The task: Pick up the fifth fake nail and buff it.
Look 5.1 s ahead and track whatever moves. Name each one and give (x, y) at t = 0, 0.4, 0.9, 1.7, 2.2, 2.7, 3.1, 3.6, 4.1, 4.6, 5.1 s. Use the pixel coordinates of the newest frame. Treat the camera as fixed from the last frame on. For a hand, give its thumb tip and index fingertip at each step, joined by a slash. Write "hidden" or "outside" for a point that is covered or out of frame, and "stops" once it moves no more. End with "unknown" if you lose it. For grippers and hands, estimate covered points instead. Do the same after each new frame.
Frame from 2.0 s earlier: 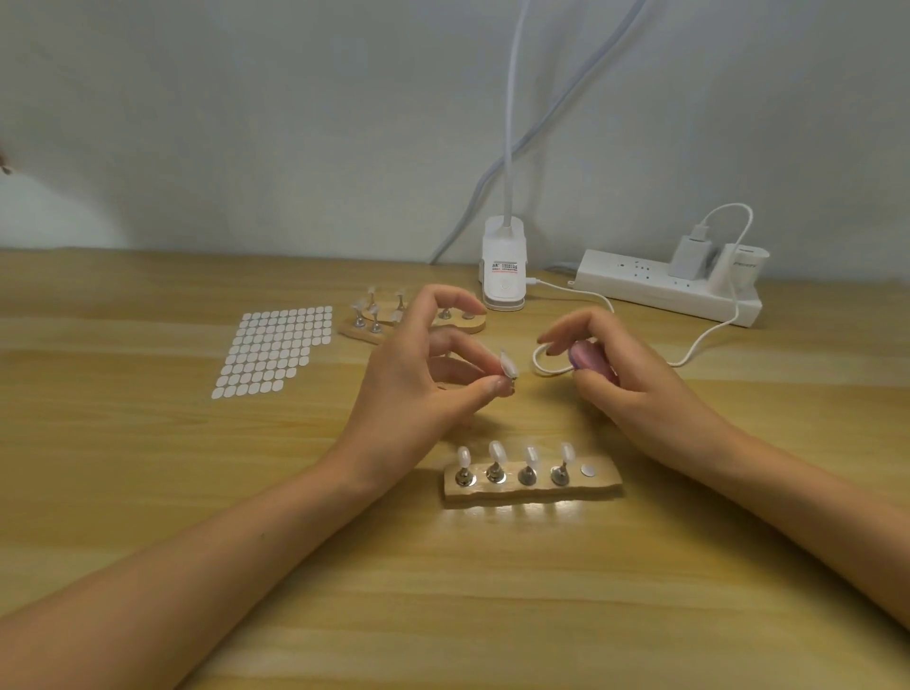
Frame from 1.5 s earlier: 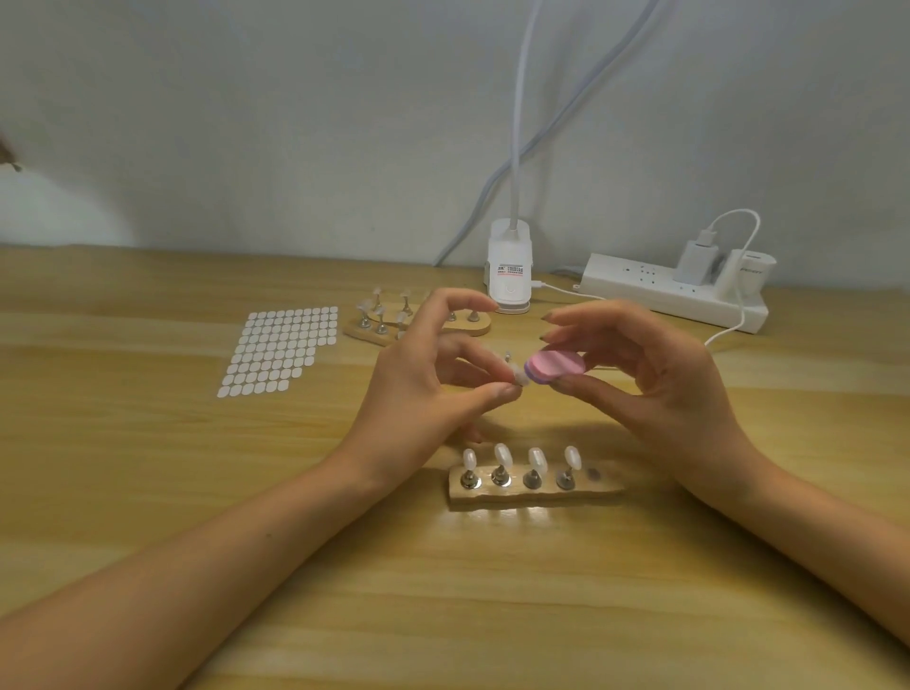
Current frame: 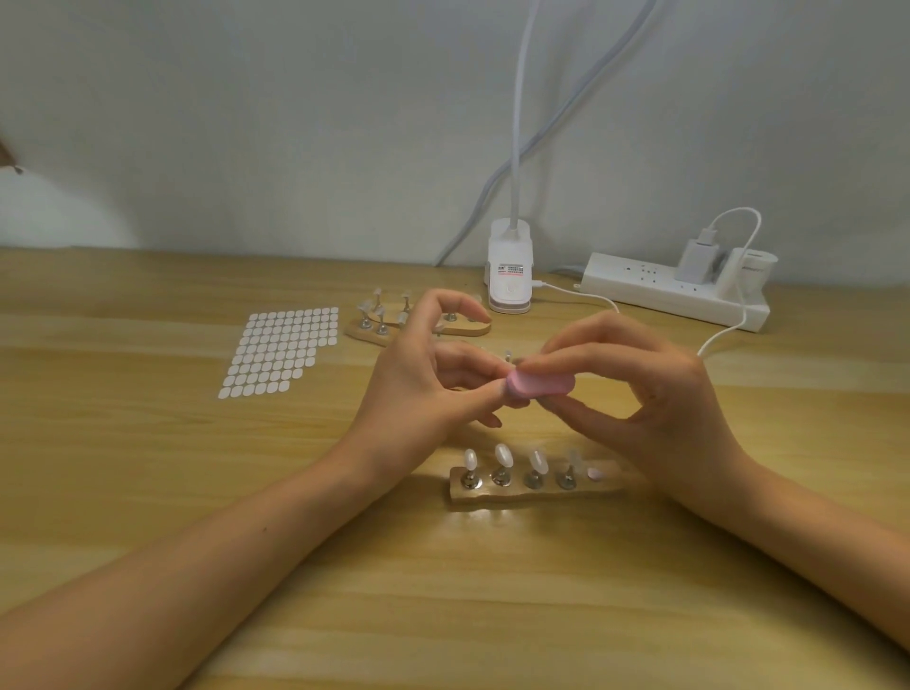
pink and purple nail buffer: (540, 383) (551, 368) (544, 376) (552, 363) (548, 374) (537, 389) (549, 375) (586, 368) (571, 390) stops
left hand: (522, 382)/(487, 325) (529, 389)/(492, 322) (536, 387)/(502, 325) (538, 388)/(506, 329) (537, 389)/(502, 331) (533, 387)/(503, 335) (526, 387)/(499, 337) (525, 381)/(509, 330) (535, 406)/(520, 320) (532, 406)/(519, 314) (525, 395)/(516, 323)
right hand: (545, 387)/(531, 351) (550, 380)/(539, 345) (549, 384)/(534, 351) (550, 381)/(535, 349) (547, 384)/(533, 349) (543, 392)/(529, 359) (547, 384)/(535, 354) (567, 381)/(550, 354) (536, 394)/(520, 365) (532, 397)/(518, 376) (540, 395)/(534, 379)

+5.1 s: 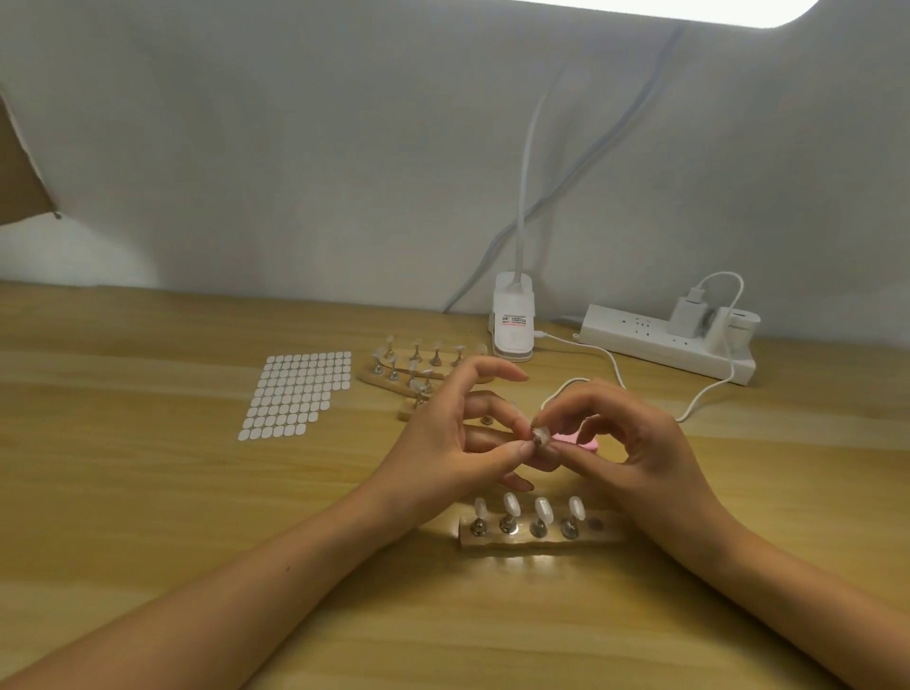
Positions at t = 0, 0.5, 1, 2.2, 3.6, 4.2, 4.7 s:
frosted fake nail on metal stand: (540, 438) (543, 439) (542, 453) (580, 454) (597, 503) stops
left hand: (530, 445)/(522, 378) (525, 440)/(517, 379) (541, 450)/(538, 379) (485, 379)/(502, 372) (488, 377)/(511, 378) stops
right hand: (544, 446)/(539, 430) (531, 456)/(538, 430) (547, 447)/(542, 439) (594, 463)/(582, 459) (555, 526)/(564, 524) (551, 519)/(564, 513) (585, 534)/(589, 521)

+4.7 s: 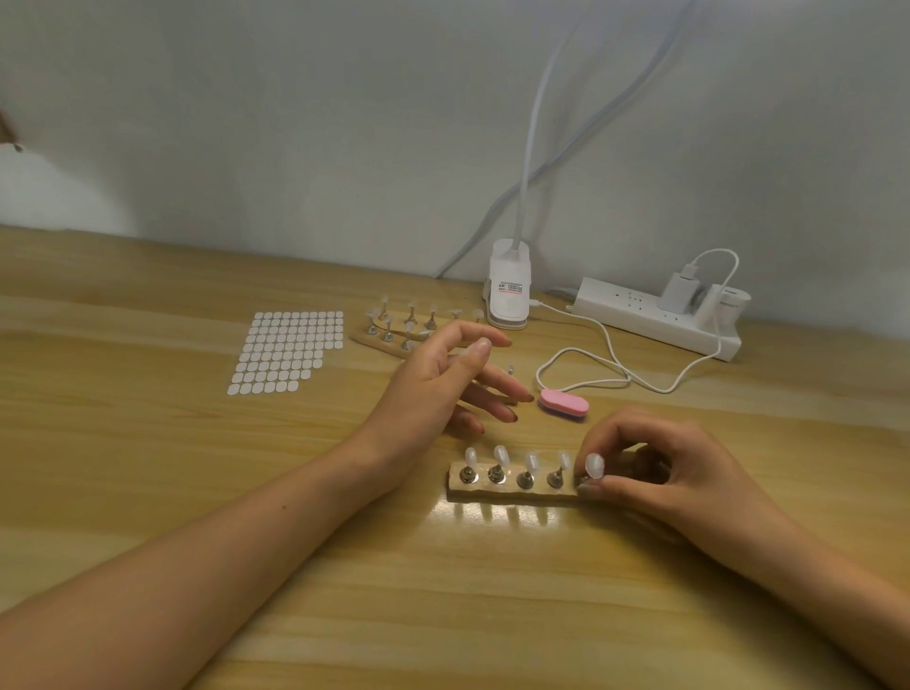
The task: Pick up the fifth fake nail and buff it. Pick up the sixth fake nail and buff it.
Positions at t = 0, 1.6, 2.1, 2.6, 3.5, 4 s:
frosted fake nail on metal stand: (593, 468) (690, 465) hidden hidden hidden hidden
wooden holder with frosted nails: (528, 484) (636, 482) outside outside outside hidden
left hand: (485, 340)/(510, 343) (468, 322)/(501, 336) unknown
right hand: (582, 492)/(586, 480) (669, 495)/(657, 460) (896, 431)/outside (876, 446)/outside (798, 401)/(793, 340) (565, 427)/(574, 305)

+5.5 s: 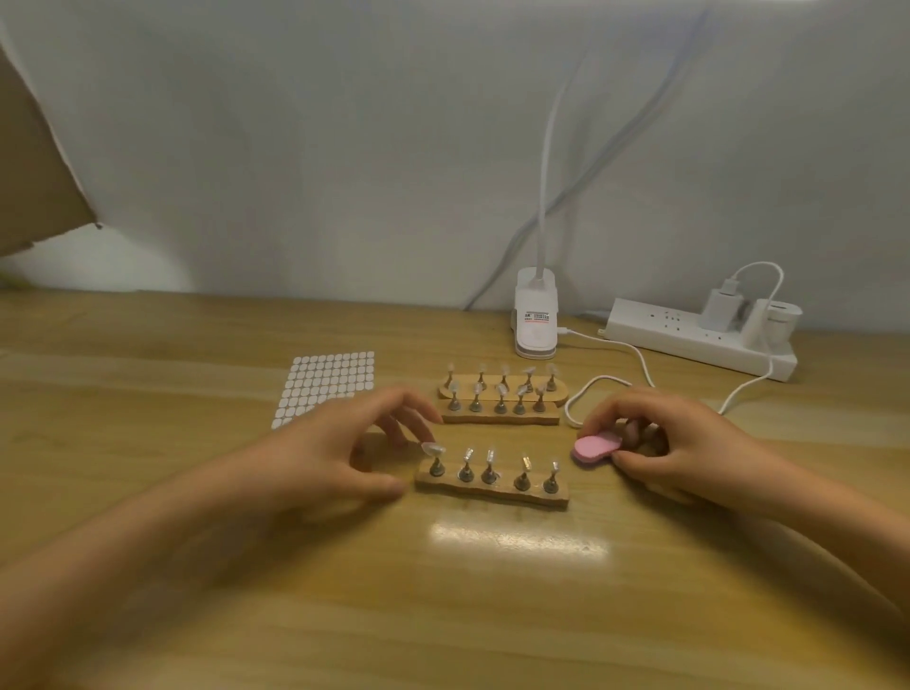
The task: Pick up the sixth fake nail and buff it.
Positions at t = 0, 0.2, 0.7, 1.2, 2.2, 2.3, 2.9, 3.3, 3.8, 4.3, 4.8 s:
pink and purple nail buffer: (597, 447) (592, 430) (607, 399) (606, 388) (550, 410) (548, 407) (545, 422) (551, 405) (549, 410) (552, 408) (546, 420)
wooden holder with clear nails: (492, 485) (519, 496) (545, 510) stops
clear fake nail on metal stand: (435, 458) (460, 476) (480, 490) (538, 400) (544, 428) (543, 425) (545, 425) (546, 424) (544, 429) (545, 426) hidden
left hand: (404, 485)/(437, 430) (460, 502)/(471, 445) (488, 496)/(488, 488) (541, 410)/(537, 403) (544, 435)/(545, 429) (543, 434)/(544, 430) (544, 429)/(541, 421) stops
right hand: (609, 457)/(584, 442) (591, 443)/(589, 424) (603, 419)/(590, 396) (606, 409)/(587, 383) (565, 422)/(544, 394) (564, 419)/(544, 392) (559, 427)/(539, 396) (565, 415)/(547, 389) (561, 419)/(543, 392) (561, 418)/(543, 391) (557, 429)/(540, 399)

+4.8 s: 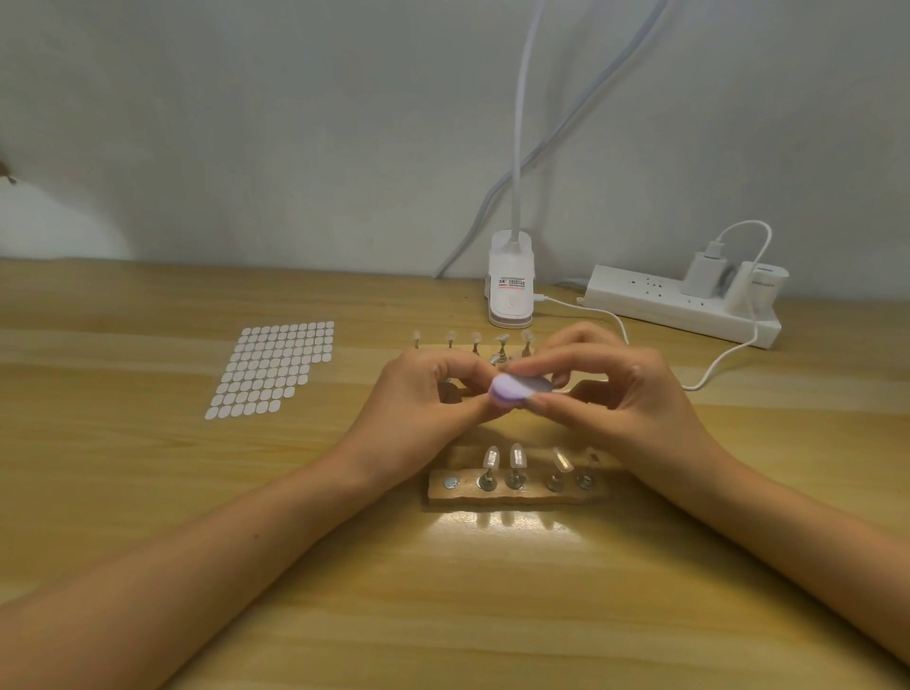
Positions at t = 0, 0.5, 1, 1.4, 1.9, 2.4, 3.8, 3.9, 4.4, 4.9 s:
pink and purple nail buffer: (519, 388) (518, 388) (518, 385) (522, 386) (519, 389) (517, 395) (522, 383) (527, 367) (523, 386) (523, 384)

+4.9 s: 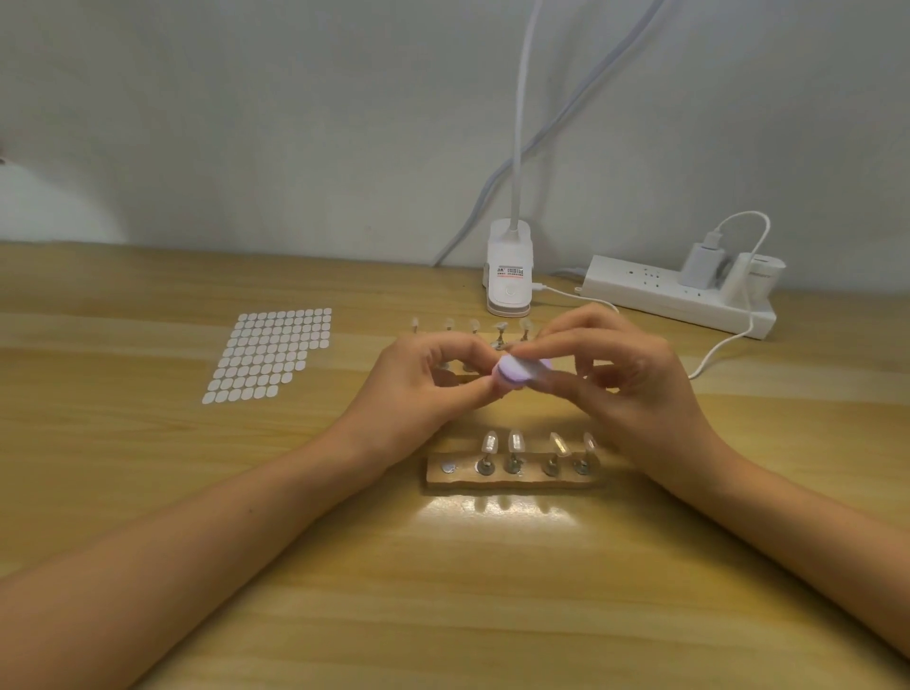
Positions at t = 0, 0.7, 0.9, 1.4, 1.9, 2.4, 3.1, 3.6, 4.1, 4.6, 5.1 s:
pink and purple nail buffer: (522, 370) (523, 357) (522, 361) (528, 351) (525, 358) (525, 359) (523, 370) (519, 384) (523, 359) (530, 350) (526, 365)

